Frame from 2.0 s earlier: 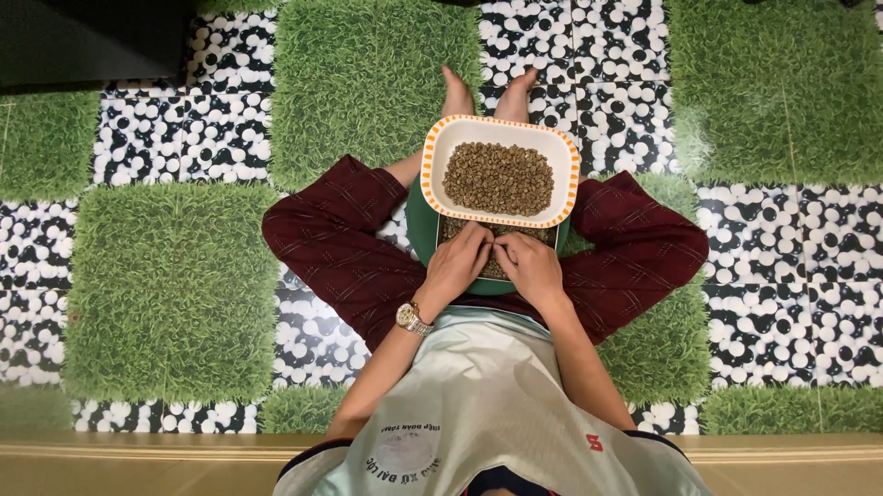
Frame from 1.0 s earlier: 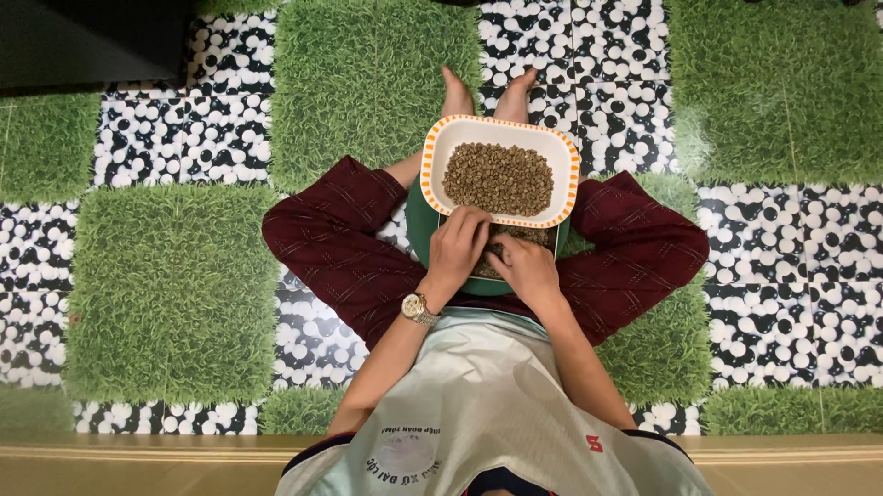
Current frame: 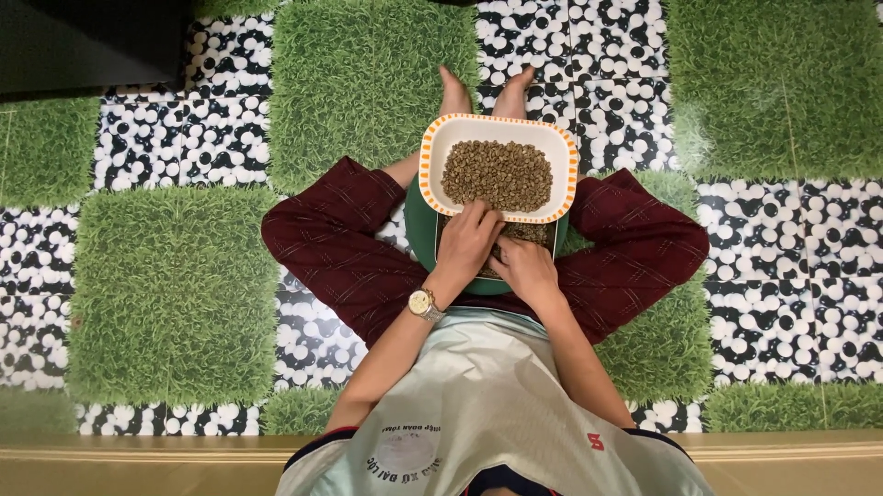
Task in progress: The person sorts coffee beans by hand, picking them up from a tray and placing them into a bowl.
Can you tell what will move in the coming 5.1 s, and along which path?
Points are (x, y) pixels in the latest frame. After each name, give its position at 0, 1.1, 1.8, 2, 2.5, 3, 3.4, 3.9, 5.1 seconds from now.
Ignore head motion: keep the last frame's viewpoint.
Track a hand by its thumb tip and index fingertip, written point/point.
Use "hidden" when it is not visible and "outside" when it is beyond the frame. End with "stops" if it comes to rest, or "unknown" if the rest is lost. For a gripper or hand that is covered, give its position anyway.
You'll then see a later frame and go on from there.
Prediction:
left hand: (507, 218)/(495, 222) (488, 245)/(485, 233) (489, 242)/(487, 243) (490, 244)/(487, 244) (491, 240)/(488, 242) (493, 239)/(486, 244) (495, 239)/(494, 239) (485, 221)/(486, 216) (486, 246)/(485, 238)
right hand: (496, 256)/(501, 252) (499, 246)/(500, 246) (514, 236)/(513, 236) (516, 231)/(517, 230) (509, 245)/(512, 241) (499, 252)/(503, 241) (498, 253)/(506, 258) (497, 252)/(498, 251) (505, 240)/(509, 242)

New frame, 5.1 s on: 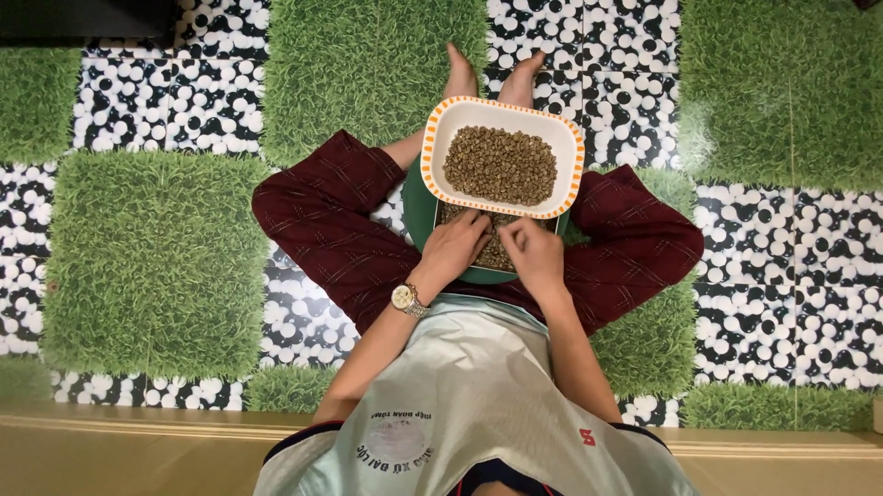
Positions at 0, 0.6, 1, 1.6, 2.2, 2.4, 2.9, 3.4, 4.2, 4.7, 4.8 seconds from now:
coffee bean: hidden hidden hidden (491, 227) (490, 223) (494, 223) (497, 205) (492, 184) hidden hidden hidden
coffee bean: hidden hidden hidden (501, 227) (500, 227) (502, 225) (508, 207) (505, 197) hidden hidden hidden
left hand: (487, 236)/(486, 228) (480, 233)/(488, 218) (485, 237)/(487, 224) (490, 221)/(480, 228) (486, 228)/(492, 229) (482, 229)/(499, 227) (488, 209)/(503, 213) (490, 197)/(493, 185) (484, 237)/(483, 220) (485, 234)/(484, 229) (485, 233)/(485, 229)
right hand: (506, 231)/(511, 233) (496, 247)/(500, 237) (498, 240)/(499, 236) (506, 228)/(502, 230) (505, 228)/(500, 230) (505, 227)/(501, 227) (511, 207)/(505, 215) (506, 201)/(510, 200) (501, 231)/(500, 222) stops

